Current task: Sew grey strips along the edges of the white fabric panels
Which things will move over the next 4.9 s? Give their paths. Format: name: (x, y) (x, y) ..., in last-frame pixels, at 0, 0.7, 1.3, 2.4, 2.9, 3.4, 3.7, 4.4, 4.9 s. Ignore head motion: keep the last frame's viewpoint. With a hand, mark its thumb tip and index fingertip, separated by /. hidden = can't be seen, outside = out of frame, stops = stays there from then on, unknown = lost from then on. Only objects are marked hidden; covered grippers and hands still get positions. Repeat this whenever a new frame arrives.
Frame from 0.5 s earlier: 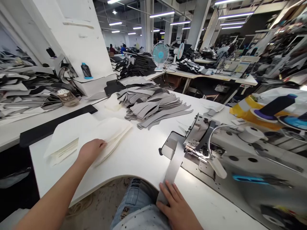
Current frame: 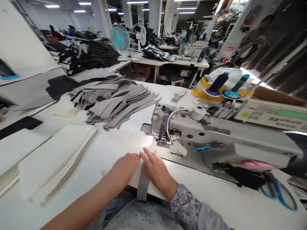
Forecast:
curved grey fabric strip: (143, 182) hidden hidden (149, 182) (149, 180) (149, 175) (149, 177) (152, 172) (153, 165)
white fabric panel: (126, 148) (138, 161) (137, 164) (135, 171) (135, 170) (135, 170) (136, 150) (136, 145) (137, 141)
right hand: (147, 165)/(140, 157) (148, 167)/(147, 167) (149, 167)/(148, 166) (151, 166)/(149, 166) (149, 164)/(148, 163) (150, 157)/(149, 158) (151, 158)/(150, 158) (147, 179)/(146, 170) (147, 179)/(147, 171)

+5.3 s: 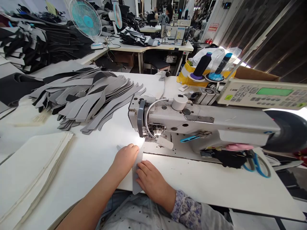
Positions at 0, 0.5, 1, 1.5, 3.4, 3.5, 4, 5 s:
curved grey fabric strip: (138, 160) (139, 154) (139, 149) (125, 144) (154, 86) stops
white fabric panel: (120, 139) (121, 133) (121, 129) (122, 123) hidden hidden hidden hidden
curved grey fabric strip: hidden hidden hidden hidden hidden hidden (113, 120) (134, 176)
left hand: (135, 151)/(135, 156) (139, 143)/(140, 146) (133, 146)/(136, 146) (139, 142)/(141, 142) unknown
right hand: (136, 180)/(135, 172) (135, 172)/(134, 163) (136, 170)/(136, 161) (137, 161)/(136, 154) (143, 154)/(138, 148) (143, 153)/(137, 148) (138, 157)/(131, 152) (135, 182)/(124, 175)

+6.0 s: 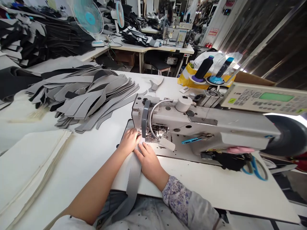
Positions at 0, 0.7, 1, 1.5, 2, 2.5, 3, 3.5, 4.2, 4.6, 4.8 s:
curved grey fabric strip: (134, 176) (132, 179) (134, 183) (137, 161) (135, 165) (133, 168) (139, 181) (141, 184) (138, 191) (135, 190) (134, 188)
white fabric panel: hidden hidden outside outside outside (9, 181) (120, 184) (120, 182) (121, 178) (120, 177) (119, 176)
left hand: (139, 136)/(139, 135) (102, 146)/(104, 142) outside outside (8, 200)/(17, 190) (15, 177)/(22, 169) (133, 164)/(137, 163) (134, 143)/(127, 147) (138, 140)/(135, 139) (137, 139)/(133, 139) unknown
right hand: (143, 159)/(135, 149) (144, 164)/(135, 147) (148, 166)/(135, 152) (132, 203)/(124, 204) (132, 207)/(124, 209) (131, 199)/(122, 195) (137, 170)/(134, 171) (140, 165)/(135, 164) (140, 165)/(135, 159) (140, 163)/(134, 160) (139, 162)/(133, 159)

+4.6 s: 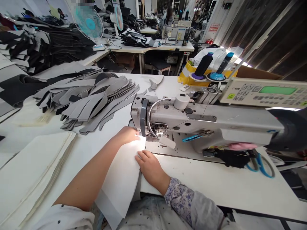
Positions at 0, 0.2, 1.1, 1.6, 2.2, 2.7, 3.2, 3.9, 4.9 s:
curved grey fabric strip: (137, 188) (136, 186) (137, 182) (138, 182) (139, 173) (141, 163) (141, 155) (139, 157) (143, 143)
white fabric panel: (123, 176) (122, 175) (121, 149) (121, 148) (122, 143) (122, 140) (122, 135) (121, 127) (124, 120)
right hand: (142, 162)/(136, 159) (141, 161)/(135, 158) (140, 154)/(136, 152) (139, 186)/(136, 179) (138, 177)/(135, 167) (138, 180)/(137, 172) (137, 175)/(137, 168) (137, 169)/(136, 159) (143, 153)/(141, 152)

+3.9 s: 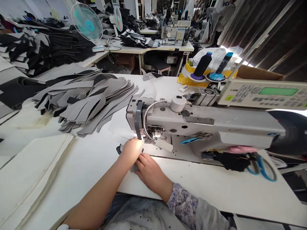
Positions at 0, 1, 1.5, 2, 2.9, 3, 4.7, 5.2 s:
curved grey fabric strip: (136, 160) (142, 146) (151, 88) (156, 86) stops
white fabric panel: (119, 130) (122, 122) (125, 116) hidden hidden hidden hidden hidden
curved grey fabric strip: hidden hidden hidden hidden (132, 171) (136, 178) (136, 174) (137, 169)
left hand: (139, 145)/(140, 146) (138, 141)/(140, 142) (140, 135)/(141, 136) unknown
right hand: (134, 172)/(134, 162) (141, 156)/(139, 154) (142, 156)/(139, 151) (142, 156)/(137, 152) (137, 171)/(130, 167) (141, 172)/(133, 168) (147, 167)/(136, 156) (146, 167)/(135, 156)

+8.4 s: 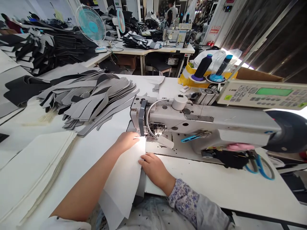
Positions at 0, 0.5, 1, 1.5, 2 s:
curved grey fabric strip: (141, 184) (140, 183) (136, 179) (136, 178) (132, 179)
white fabric panel: (125, 176) (125, 173) (123, 173) (121, 148) (120, 145)
left hand: (138, 140)/(139, 139) (138, 138)/(136, 139) (136, 150)/(137, 146) (134, 158)/(135, 164) (132, 162)/(136, 163)
right hand: (142, 164)/(139, 166) (141, 162)/(138, 162) (140, 156)/(137, 155) (139, 155)/(136, 153) (133, 185)/(131, 174)

